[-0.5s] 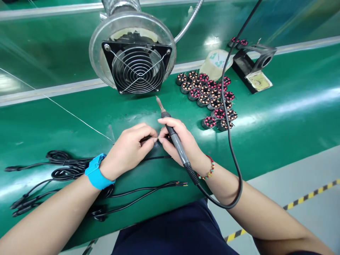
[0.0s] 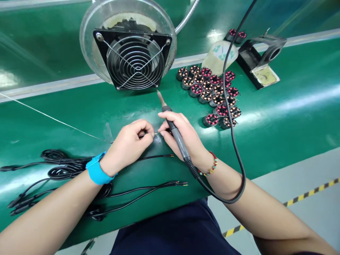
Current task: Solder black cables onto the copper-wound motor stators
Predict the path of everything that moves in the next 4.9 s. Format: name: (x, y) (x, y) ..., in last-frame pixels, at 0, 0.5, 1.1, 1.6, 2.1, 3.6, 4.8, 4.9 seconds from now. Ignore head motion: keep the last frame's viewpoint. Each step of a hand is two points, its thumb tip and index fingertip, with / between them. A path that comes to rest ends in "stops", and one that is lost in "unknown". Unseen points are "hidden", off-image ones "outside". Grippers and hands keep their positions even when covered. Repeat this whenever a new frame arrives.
soldering iron: (177, 135) (207, 143) (223, 146) (206, 141) (174, 137) (182, 139) (222, 151) (223, 151)
bundled black cable: (55, 156) (61, 153) (66, 152) (65, 152) (62, 153) (58, 155) (68, 154) (69, 154)
thin silver solder wire: (53, 118) (63, 120) (73, 123) (71, 122) (69, 121) (60, 107) (75, 120) (77, 121)
right hand: (164, 131)/(155, 117) (180, 129)/(176, 119) (188, 133)/(183, 141) (178, 130)/(175, 118) (164, 132)/(154, 120) (166, 134)/(159, 120) (188, 136)/(183, 136) (190, 138)/(185, 142)

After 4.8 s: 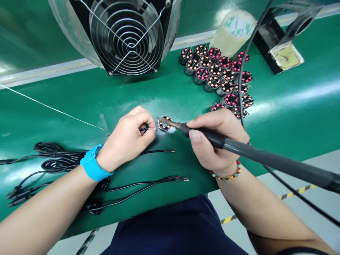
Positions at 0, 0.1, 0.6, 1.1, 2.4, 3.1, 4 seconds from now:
soldering iron: (234, 147) (234, 148) (230, 147) (205, 136) (175, 137) (172, 139) (175, 135)
bundled black cable: (52, 149) (53, 149) (56, 149) (54, 148) (44, 152) (43, 153) (39, 155)
thin silver solder wire: (52, 108) (55, 110) (63, 113) (60, 111) (27, 117) stops
right hand: (191, 128)/(185, 128) (192, 131)/(187, 136) (189, 131)/(187, 141) (174, 123)/(170, 107) (165, 132)/(152, 115) (162, 129)/(150, 120) (164, 126)/(154, 111)

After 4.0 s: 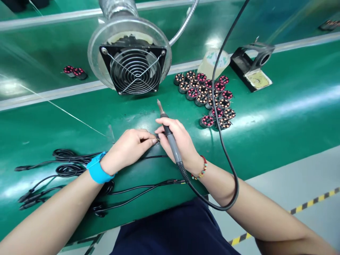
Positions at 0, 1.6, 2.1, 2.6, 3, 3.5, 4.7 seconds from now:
soldering iron: (172, 142) (181, 131) (196, 134) (210, 126) (192, 130) (178, 143) (167, 148)
pink-wound stator: (69, 72) hidden (132, 129) (180, 125) (181, 123) (152, 139) (157, 144)
bundled black cable: (66, 155) (48, 136) stops
right hand: (163, 134)/(154, 122) (176, 121)/(169, 108) (179, 122)/(177, 110) (190, 117)/(187, 105) (187, 123)/(180, 114) (171, 142)/(158, 128) (158, 149)/(149, 136)

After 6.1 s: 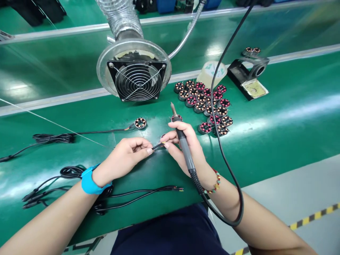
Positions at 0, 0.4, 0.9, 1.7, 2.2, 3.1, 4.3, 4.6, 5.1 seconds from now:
soldering iron: (184, 147) (183, 147) (179, 149) (198, 149) (202, 155) (171, 148) (173, 146) (173, 146) (166, 148)
thin silver solder wire: (53, 123) (53, 123) (53, 123) (53, 123) (53, 123) (53, 123) (66, 114) (69, 110) (71, 121)
left hand: (155, 149)/(151, 153) (154, 143)/(152, 153) (156, 150)/(154, 157) (149, 146)/(147, 153) (149, 146)/(147, 152) (147, 146)/(147, 152) (151, 145)/(150, 148) (151, 147)/(152, 151) (148, 145)/(150, 149)
right hand: (165, 143)/(170, 126) (160, 146)/(168, 127) (160, 150)/(163, 133) (174, 139)/(170, 132) (177, 145)/(174, 151) (160, 143)/(150, 133) (158, 146)/(156, 129) (158, 146)/(155, 129) (158, 143)/(149, 132)

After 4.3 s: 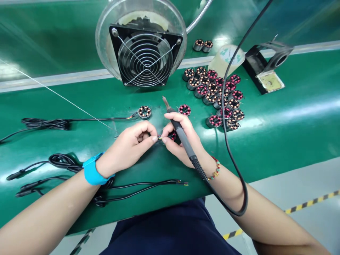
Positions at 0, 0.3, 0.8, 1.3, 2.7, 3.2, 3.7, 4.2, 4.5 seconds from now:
soldering iron: (183, 139) (182, 139) (173, 140) (216, 149) (200, 139) (175, 142) (174, 143) (181, 143) (181, 142)
thin silver solder wire: (57, 94) (62, 88) (67, 104) (74, 111) (75, 113) (70, 111) (66, 111) (70, 88) (72, 84)
right hand: (164, 138)/(164, 118) (164, 138)/(163, 119) (163, 134)/(154, 122) (186, 140)/(182, 136) (175, 133)/(172, 115) (165, 135)/(155, 123) (164, 138)/(155, 126) (165, 137)/(159, 121) (165, 136)/(159, 121)

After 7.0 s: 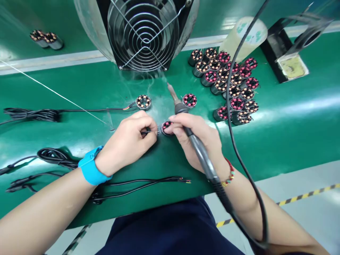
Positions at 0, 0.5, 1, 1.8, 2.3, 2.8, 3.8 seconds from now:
soldering iron: (198, 145) (183, 137) (175, 141) (193, 134) (216, 147) (211, 130) (214, 116)
copper-wound stator: (143, 102) (143, 102) (143, 102) (143, 102) (139, 99) (94, 2) outside
pink-wound stator: (167, 128) (168, 129) (165, 133) (149, 119) (145, 112) (104, 9) outside
bundled black cable: (32, 115) (32, 115) (32, 115) (32, 115) (32, 115) (35, 99) outside
bundled black cable: (55, 157) (38, 160) (42, 163) (10, 180) outside hidden hidden
left hand: (153, 130)/(155, 137) (152, 132)/(149, 133) (157, 133)/(155, 138) (139, 111)/(139, 110) (142, 117)/(139, 99) (111, 26)/(100, 17) outside
right hand: (172, 129)/(164, 120) (169, 130)/(159, 117) (163, 137)/(153, 120) (179, 127)/(174, 108) (192, 130)/(189, 109) (196, 117)/(190, 99) (197, 113)/(191, 101)

